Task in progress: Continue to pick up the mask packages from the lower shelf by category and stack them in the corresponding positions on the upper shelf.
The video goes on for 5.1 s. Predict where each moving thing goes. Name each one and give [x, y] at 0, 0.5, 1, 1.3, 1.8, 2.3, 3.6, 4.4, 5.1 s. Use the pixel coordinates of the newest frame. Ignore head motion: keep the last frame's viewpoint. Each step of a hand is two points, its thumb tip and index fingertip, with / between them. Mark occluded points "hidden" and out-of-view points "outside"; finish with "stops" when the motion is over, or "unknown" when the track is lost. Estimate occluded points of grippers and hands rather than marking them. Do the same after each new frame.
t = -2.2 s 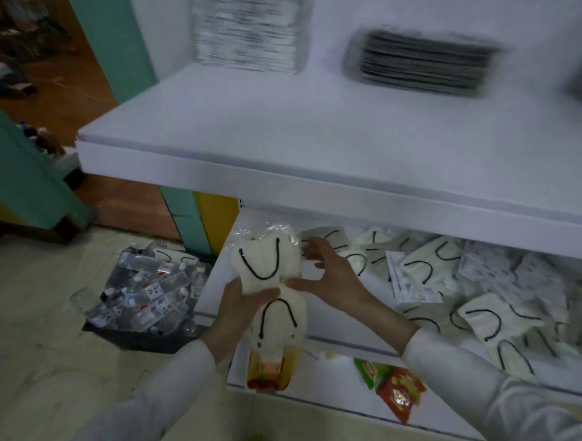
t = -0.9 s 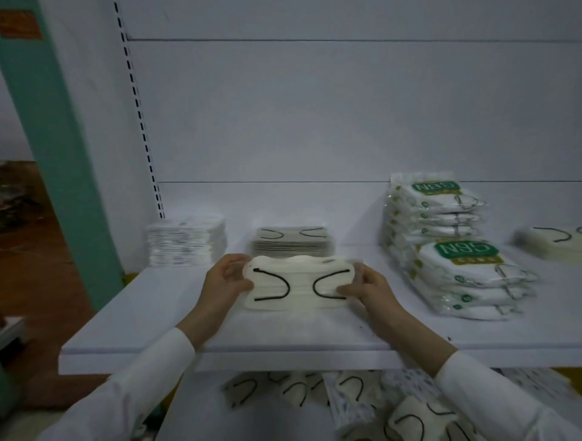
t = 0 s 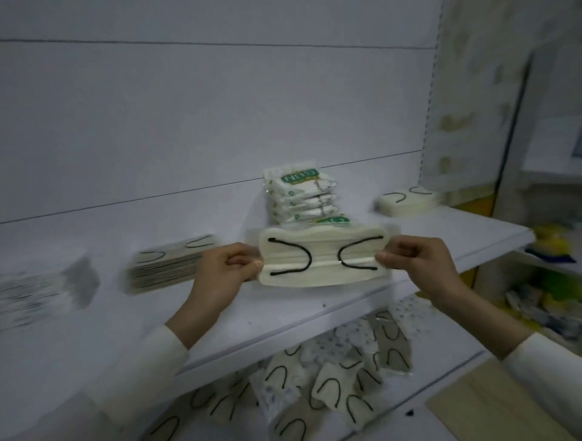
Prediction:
cream mask packet with black ear loops: [323, 256] [485, 235] [446, 171] [417, 181] [408, 191] stops
grey mask packet with black ear loops: [393, 344] [393, 344] [393, 344] [393, 344] [393, 344] [393, 344] [393, 344] [400, 348] [420, 356]
left hand: [259, 264]/[262, 254] [439, 244]/[449, 237] [415, 172]/[415, 169] [394, 184]/[393, 179] [392, 195]/[387, 198] [397, 197]/[383, 193] [418, 345]/[421, 343] [402, 400]/[411, 392] [417, 358]/[414, 357]
right hand: [375, 259]/[381, 258] [523, 233]/[527, 226] [477, 174]/[477, 169] [445, 176]/[444, 168] [420, 188]/[421, 188] [429, 181]/[426, 176] [456, 326]/[449, 330] [409, 356]/[412, 352] [430, 363]/[424, 361]

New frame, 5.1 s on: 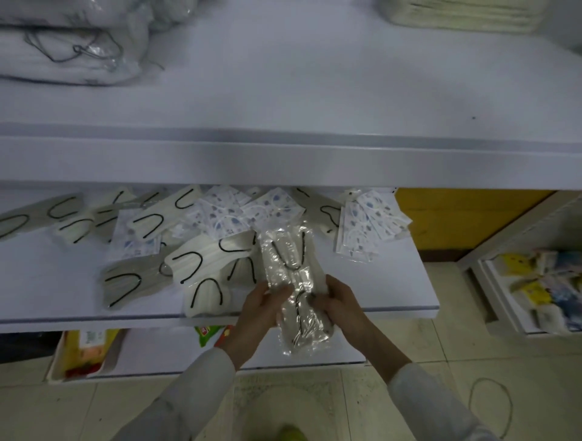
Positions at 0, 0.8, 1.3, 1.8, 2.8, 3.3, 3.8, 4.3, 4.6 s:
grey mask packet with black ear loops: [296, 286] [304, 287] [386, 29] [332, 33] outside outside outside outside outside
left hand: [291, 287]/[292, 283] [251, 268]/[272, 245] [324, 8]/outside [157, 28]/[141, 3] unknown
right hand: [307, 300]/[308, 292] [361, 283]/[345, 268] [524, 20]/outside [520, 2]/outside outside outside outside outside outside

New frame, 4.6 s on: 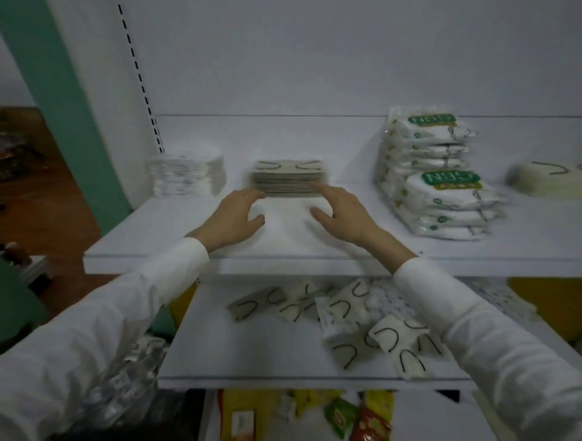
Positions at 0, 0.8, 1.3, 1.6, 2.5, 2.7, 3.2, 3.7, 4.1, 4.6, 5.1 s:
cream mask packet with black ear loops: [398, 332] [398, 332] [398, 329] [412, 343] [346, 362] [346, 361] [353, 368] hidden hidden hidden hidden
cream mask packet with black ear loops: [411, 361] [411, 361] [411, 361] [409, 359] [402, 355] [397, 355] [404, 352] [365, 338] [362, 320] [368, 284] [311, 209]
left hand: [264, 215]/[264, 193] [321, 341]/[326, 337] [352, 361]/[359, 358] [353, 358]/[357, 356] [343, 354]/[343, 345] [340, 353]/[343, 344] [338, 345]/[346, 346] [359, 331]/[356, 321] [352, 316]/[347, 307] [326, 298]/[304, 273] [279, 221]/[264, 205]
right hand: [312, 206]/[311, 179] [448, 350]/[434, 349] [398, 331]/[402, 341] [419, 347]/[420, 345] [410, 366]/[423, 366] [406, 367]/[409, 366] [425, 375]/[421, 370] [388, 357]/[387, 345] [390, 335]/[388, 322] [406, 269]/[410, 257] [348, 207]/[346, 183]

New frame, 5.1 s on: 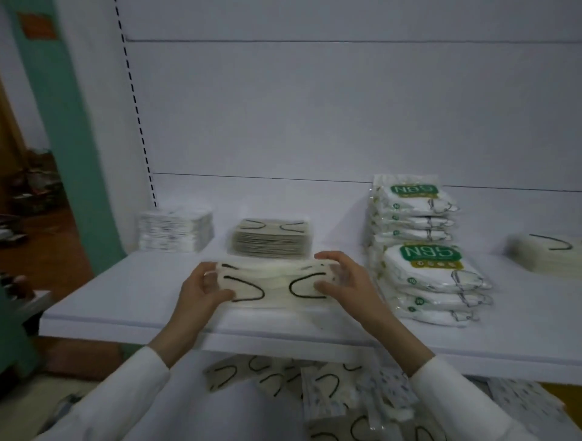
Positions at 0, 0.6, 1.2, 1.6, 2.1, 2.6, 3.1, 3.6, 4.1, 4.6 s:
cream mask packet with black ear loops: [276, 284] [279, 276] [285, 273] [382, 291] outside outside outside outside stops
left hand: [241, 295]/[228, 276] [236, 278]/[238, 267] [230, 271]/[231, 264] [314, 280]/[317, 275] outside outside outside [545, 234]/[543, 232] [548, 234]/[533, 232] outside/[574, 255]
right hand: [314, 284]/[313, 258] [311, 281]/[321, 263] [345, 276]/[341, 270] [464, 297]/[465, 295] outside outside outside outside outside outside

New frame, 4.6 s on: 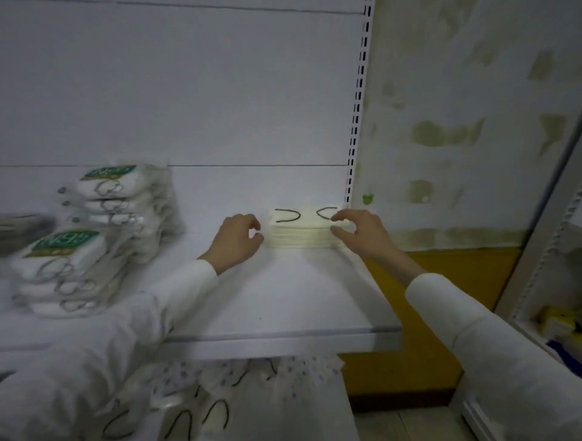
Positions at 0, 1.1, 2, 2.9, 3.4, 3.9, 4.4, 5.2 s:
blue-patterned white mask packets: [307, 375] [307, 375] [282, 390] [252, 408] [256, 398] [212, 418] [215, 417] [172, 427]
left hand: [258, 232]/[256, 227] [248, 436]/[248, 437] [249, 440]/[255, 439] [224, 440]/[228, 434] [236, 424]/[228, 404] [207, 418]/[203, 407] [206, 427]/[208, 412] [166, 435]/[172, 418]
right hand: [332, 223]/[333, 215] [345, 424]/[332, 412] [296, 383]/[303, 380] [250, 405]/[273, 396] [265, 397]/[264, 384] [244, 402]/[269, 402] [247, 411]/[251, 395] [202, 378]/[196, 392]

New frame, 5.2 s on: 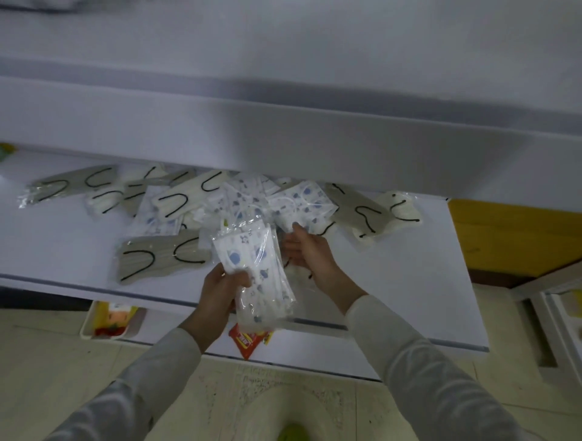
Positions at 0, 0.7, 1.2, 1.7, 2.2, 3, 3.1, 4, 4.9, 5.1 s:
blue-patterned white mask packets: [255, 273] [404, 366] hidden outside hidden hidden hidden outside outside outside
left hand: [251, 282]/[254, 263] [363, 345]/[379, 338] unknown
right hand: [289, 225]/[281, 239] [477, 398]/[423, 326] unknown

